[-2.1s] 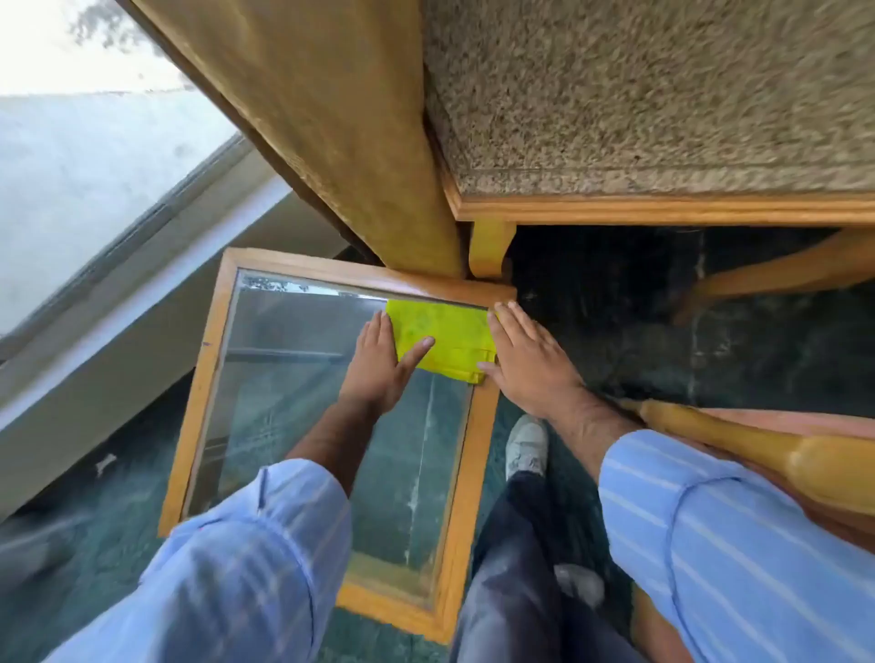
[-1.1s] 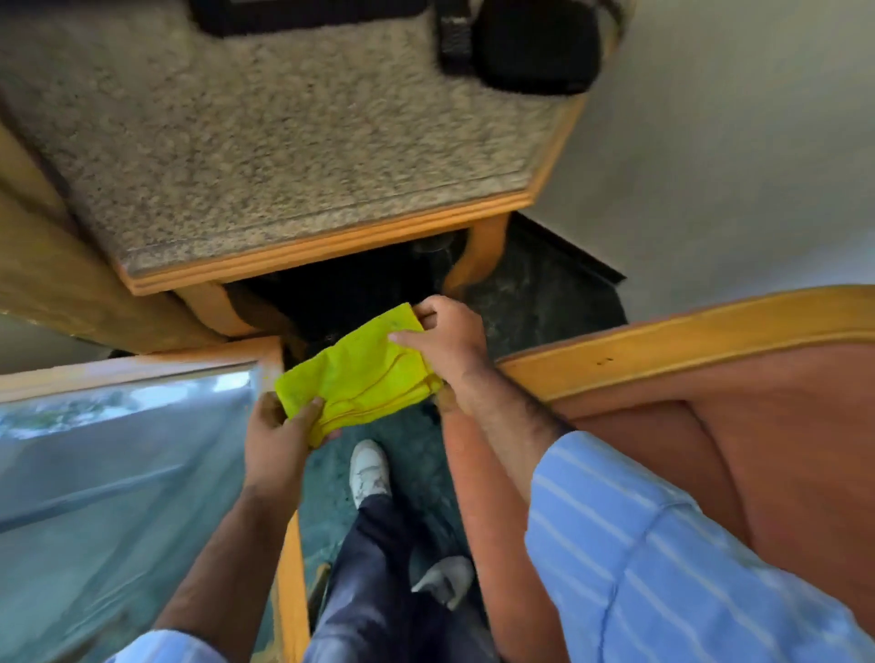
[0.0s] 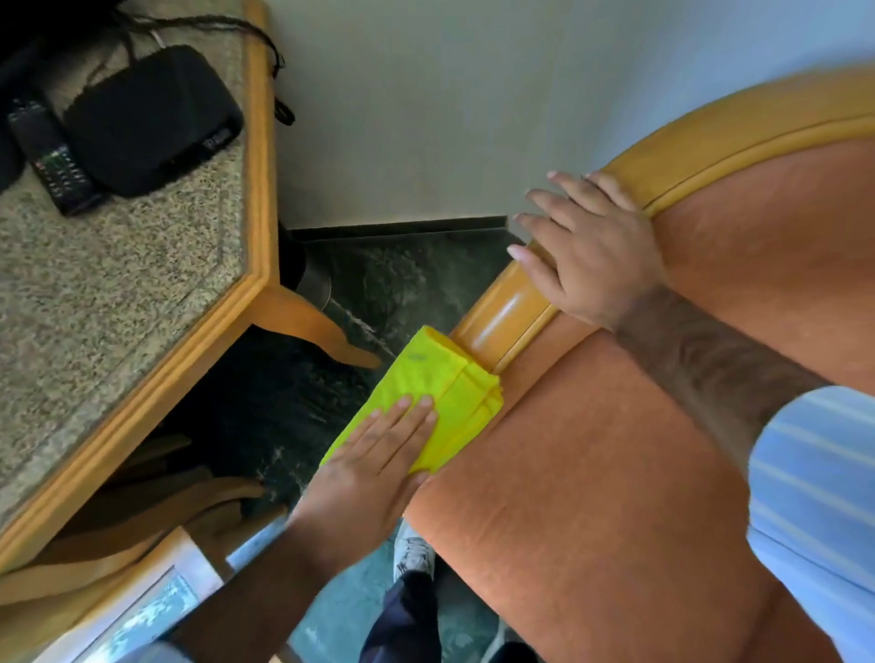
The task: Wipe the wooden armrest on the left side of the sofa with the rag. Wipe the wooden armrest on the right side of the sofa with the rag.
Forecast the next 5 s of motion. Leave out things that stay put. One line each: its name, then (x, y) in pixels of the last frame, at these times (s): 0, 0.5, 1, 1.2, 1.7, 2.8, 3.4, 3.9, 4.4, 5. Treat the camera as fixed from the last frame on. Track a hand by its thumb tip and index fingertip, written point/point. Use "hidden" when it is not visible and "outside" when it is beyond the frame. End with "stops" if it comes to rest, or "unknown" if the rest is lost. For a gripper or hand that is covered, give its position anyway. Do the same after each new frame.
folded yellow rag: (417, 407) (400, 448) (399, 440) (442, 384) (448, 370) (446, 386) (689, 462) outside outside outside
left hand: (427, 464)/(431, 409) (382, 513)/(415, 450) (418, 509)/(421, 437) (475, 439)/(468, 366) (475, 439)/(464, 364) (404, 382)/(402, 383) (634, 513)/(632, 487) outside outside outside
right hand: (519, 240)/(531, 213) (522, 243)/(535, 214) (521, 243)/(538, 217) (520, 244)/(535, 217) (523, 244)/(535, 218) (479, 336)/(505, 354) (770, 428)/(812, 463) outside outside outside

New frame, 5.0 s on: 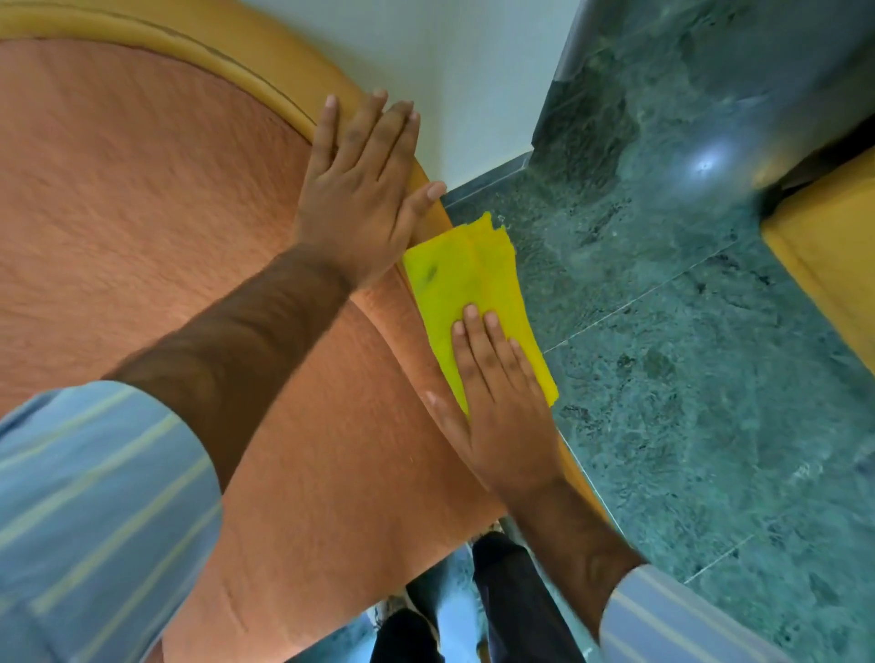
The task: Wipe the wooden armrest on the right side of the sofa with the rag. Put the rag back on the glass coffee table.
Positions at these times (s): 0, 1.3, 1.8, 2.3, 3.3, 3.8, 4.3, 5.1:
folded yellow rag: (480, 319) (558, 465) (520, 407) (510, 402) (519, 392) (491, 359) (453, 333) outside
left hand: (432, 180)/(402, 117) (437, 183)/(404, 110) (437, 182)/(405, 110) (433, 185)/(401, 108) (442, 184)/(403, 113) (450, 238)/(404, 205) (387, 321)/(368, 309) outside
right hand: (447, 400)/(472, 339) (509, 525)/(532, 455) (474, 456)/(496, 394) (474, 458)/(490, 399) (473, 445)/(503, 387) (503, 408)/(553, 349) (516, 372)/(527, 371) outside

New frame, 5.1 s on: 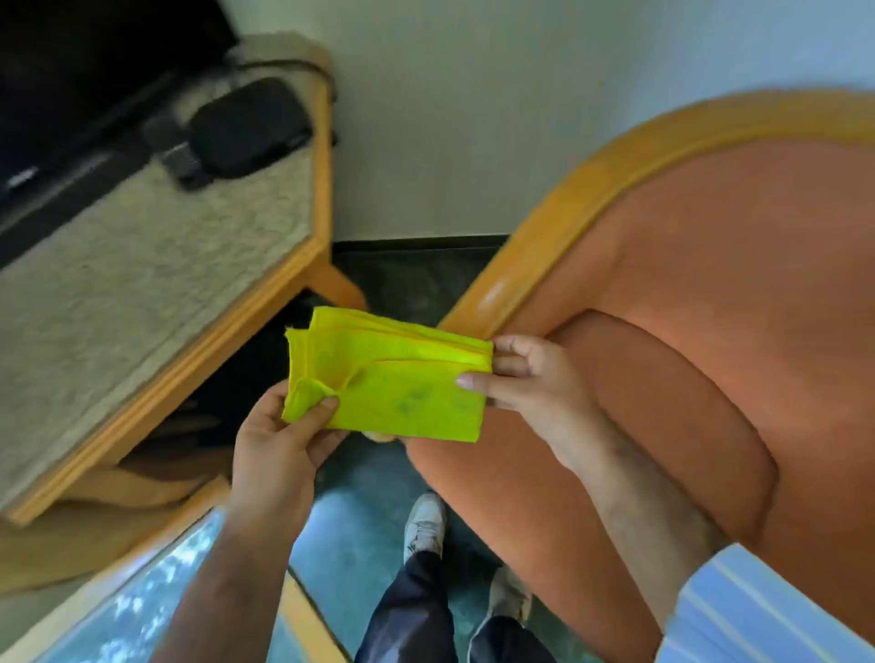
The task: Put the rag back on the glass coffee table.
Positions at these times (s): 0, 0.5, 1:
folded yellow rag: (390, 376) (161, 553) (182, 586)
left hand: (328, 403)/(322, 381) (131, 615)/(115, 607) (163, 632)/(151, 640)
right hand: (463, 384)/(468, 360) (219, 519)/(209, 501) (212, 554)/(220, 536)

